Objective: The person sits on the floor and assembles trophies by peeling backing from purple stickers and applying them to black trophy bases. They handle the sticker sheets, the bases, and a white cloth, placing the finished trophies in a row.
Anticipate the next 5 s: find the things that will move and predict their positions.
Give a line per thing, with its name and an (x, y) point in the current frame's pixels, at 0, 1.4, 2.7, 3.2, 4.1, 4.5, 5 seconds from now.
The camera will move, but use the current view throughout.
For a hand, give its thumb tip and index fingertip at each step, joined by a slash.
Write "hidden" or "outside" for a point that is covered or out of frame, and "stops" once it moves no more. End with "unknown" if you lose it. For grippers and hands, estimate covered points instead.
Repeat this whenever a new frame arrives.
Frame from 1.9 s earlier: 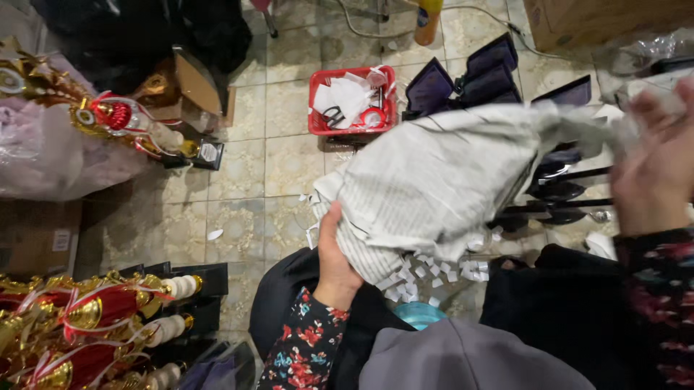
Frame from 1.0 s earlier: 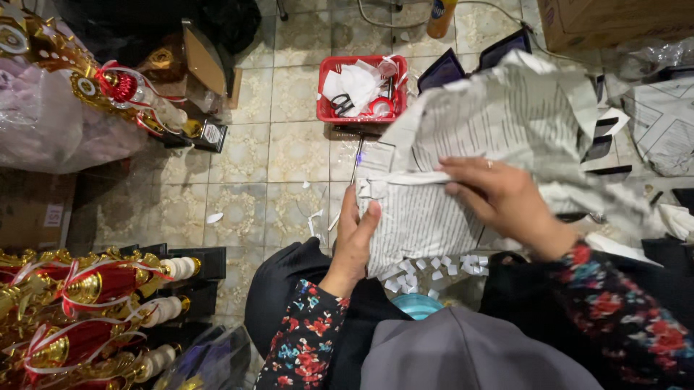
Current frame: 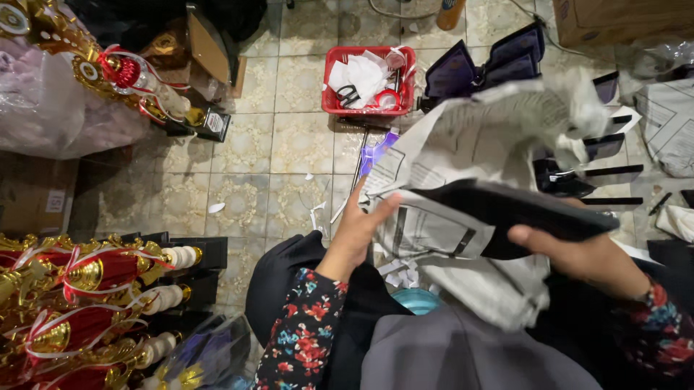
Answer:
crumpled printed wrapping paper: (477, 179) (232, 190) stops
black trophy base: (510, 217) (483, 204) (440, 218) (433, 214) (444, 215) (444, 210) (446, 204)
black trophy with purple sticker: (450, 74) (450, 74) (450, 74) (450, 74) (453, 62) (444, 50) (442, 52)
left hand: (397, 203)/(378, 177) (201, 205)/(140, 212) (364, 201)/(358, 180) (370, 206)/(368, 188) (432, 229)/(431, 232) (432, 231)/(430, 234) (435, 223)/(435, 227)
right hand: (516, 237)/(515, 221) (509, 231)/(509, 189) (452, 255)/(431, 236) (445, 253)/(424, 231) (457, 250)/(447, 226) (458, 256)/(448, 226) (464, 231)/(454, 224)

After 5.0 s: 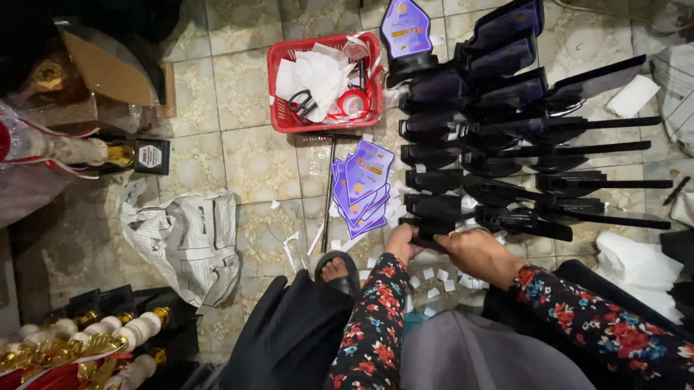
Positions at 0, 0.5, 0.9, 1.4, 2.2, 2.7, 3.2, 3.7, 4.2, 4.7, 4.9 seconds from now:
black trophy base: (433, 218) (433, 211) (430, 202) (425, 201) stops
purple sticker with white backing: (369, 168) (369, 168) (369, 168) (370, 168) (363, 175) (329, 168) (424, 247) (467, 325) (458, 307) (453, 304) (459, 309)
black trophy with purple sticker: (408, 37) (402, 25) (394, 25) (394, 14) stops
left hand: (423, 230)/(423, 233) (424, 208)/(422, 210) (417, 202)/(420, 207) (358, 199)/(355, 183) (368, 203)/(364, 188) (330, 193)/(313, 182) (425, 363)/(393, 325) outside/(439, 383) outside/(433, 356) (452, 375)/(431, 342) (440, 374)/(431, 347)
right hand: (455, 259)/(443, 251) (456, 236)/(449, 224) (458, 224)/(450, 211) (456, 230)/(449, 200) (466, 264)/(458, 247) (436, 274)/(431, 252) (468, 347)/(458, 318) outside outside outside outside

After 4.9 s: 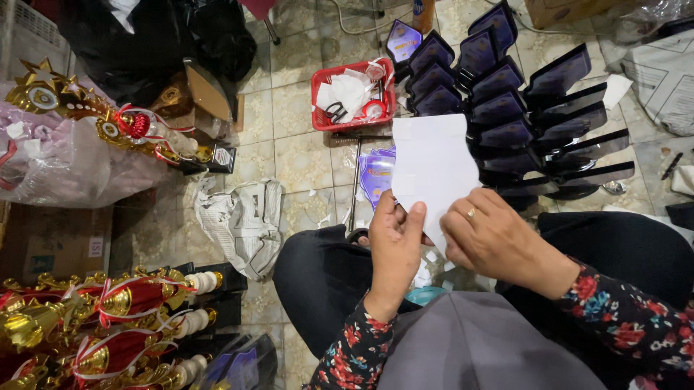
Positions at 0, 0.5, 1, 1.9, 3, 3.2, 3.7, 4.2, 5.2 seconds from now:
purple sticker with white backing: (434, 173) (454, 181) (449, 171) (465, 166) (432, 184) (435, 188) (428, 191) (428, 194) (416, 192)
left hand: (421, 211)/(416, 199) (418, 206)/(422, 204) (428, 210)/(440, 215) (434, 211)/(449, 205) (436, 225)/(430, 196) (426, 218)/(433, 197) (423, 225)/(430, 202) (416, 227)/(425, 213) (400, 209)/(407, 198)
right hand: (442, 241)/(459, 234) (450, 232)/(461, 212) (440, 213)/(451, 201) (450, 202)/(458, 204) (472, 191)/(483, 167) (467, 193)/(486, 176) (464, 201)/(473, 185) (472, 199)/(482, 198) (498, 176)/(495, 155)

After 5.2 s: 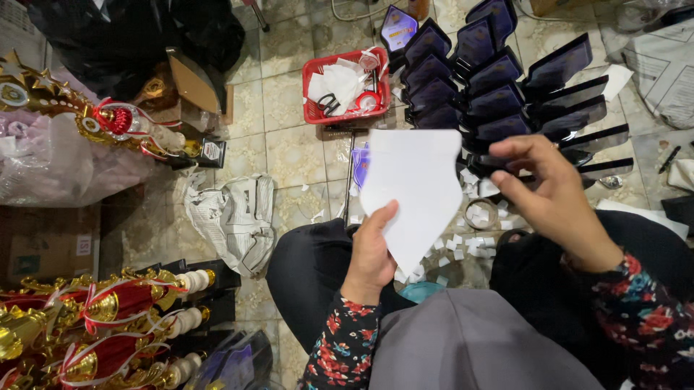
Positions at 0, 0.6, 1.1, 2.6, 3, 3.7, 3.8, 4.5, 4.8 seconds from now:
purple sticker with white backing: (412, 193) (435, 142) (449, 132) (523, 103) (530, 104) (518, 108) (514, 107) (496, 101) (512, 121)
left hand: (395, 212)/(403, 199) (459, 191)/(451, 179) (455, 173)/(451, 184) (510, 156)/(501, 167) (523, 159)/(512, 169) (505, 161)/(496, 170) (510, 159)/(501, 167) (508, 143)/(501, 148) (508, 168)/(500, 152)
right hand: (498, 180)/(495, 157) (482, 176)/(484, 179) (474, 193)/(480, 176) (517, 172)/(522, 171) (527, 175)/(531, 177) (505, 174)/(515, 181) (511, 176)/(516, 180) (512, 168)/(519, 160) (507, 176)/(512, 177)

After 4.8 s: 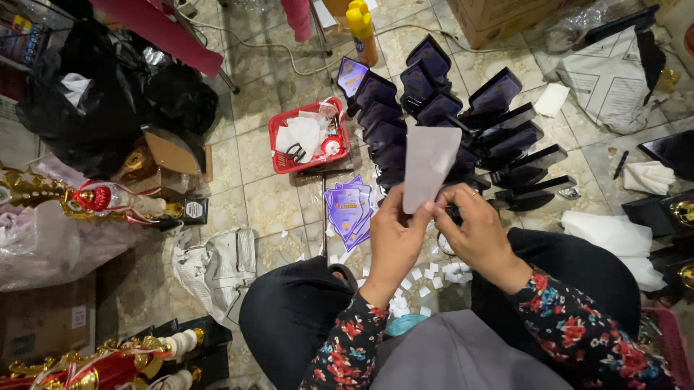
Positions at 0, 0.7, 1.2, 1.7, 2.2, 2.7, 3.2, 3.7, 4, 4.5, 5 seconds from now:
purple sticker with white backing: (429, 166) (388, 170) (397, 158) (404, 160) (404, 159) (411, 159) (381, 152) (393, 157) (389, 155) (442, 170) (421, 195)
left hand: (430, 210)/(423, 195) (379, 204)/(378, 203) (408, 201)/(408, 206) (415, 203)/(412, 206) (416, 203)/(412, 208) (413, 198)/(412, 205) (384, 190)/(391, 202) (392, 194)/(397, 204) (393, 203)/(386, 197) (418, 240)/(406, 194) (384, 211)/(379, 209)
right hand: (437, 214)/(442, 214) (443, 197)/(443, 187) (439, 203)/(456, 176) (419, 218)/(427, 197) (425, 217)/(428, 192) (427, 211)/(431, 205) (449, 215)/(455, 217) (421, 228)/(433, 218) (440, 208)/(445, 204) (467, 182)/(473, 175) (446, 197)/(440, 182)

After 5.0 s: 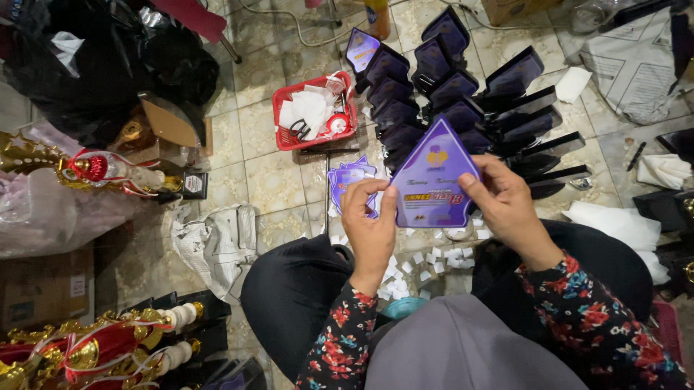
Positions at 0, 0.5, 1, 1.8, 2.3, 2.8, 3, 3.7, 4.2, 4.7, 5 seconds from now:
purple sticker with white backing: (436, 179) (394, 180) (381, 178) (372, 170) (347, 177) (339, 184) (339, 179) (337, 172) (323, 134) (425, 131) (405, 146)
black trophy base: (678, 144) (678, 144) (678, 144) (678, 144) (678, 144) (678, 144) (678, 144) (627, 85) (596, 49) (398, 220) (367, 232)
left hand: (396, 193)/(391, 191) (360, 197)/(358, 199) (346, 197)/(345, 199) (343, 188)/(342, 189) (328, 195)/(323, 194) (321, 199)/(316, 197) (321, 193)/(316, 192) (318, 190)/(314, 188) (337, 184)/(320, 169) (438, 245)/(416, 173) (414, 234)/(393, 184)
right hand: (462, 181)/(457, 166) (437, 202)/(441, 164) (432, 207)/(435, 174) (631, 169)/(630, 159) (682, 153)/(692, 145) (683, 188)/(680, 202) (651, 208)/(640, 218) (380, 253)/(372, 248) (636, 118)/(646, 106) (428, 225)/(428, 220) (489, 129)/(492, 105)

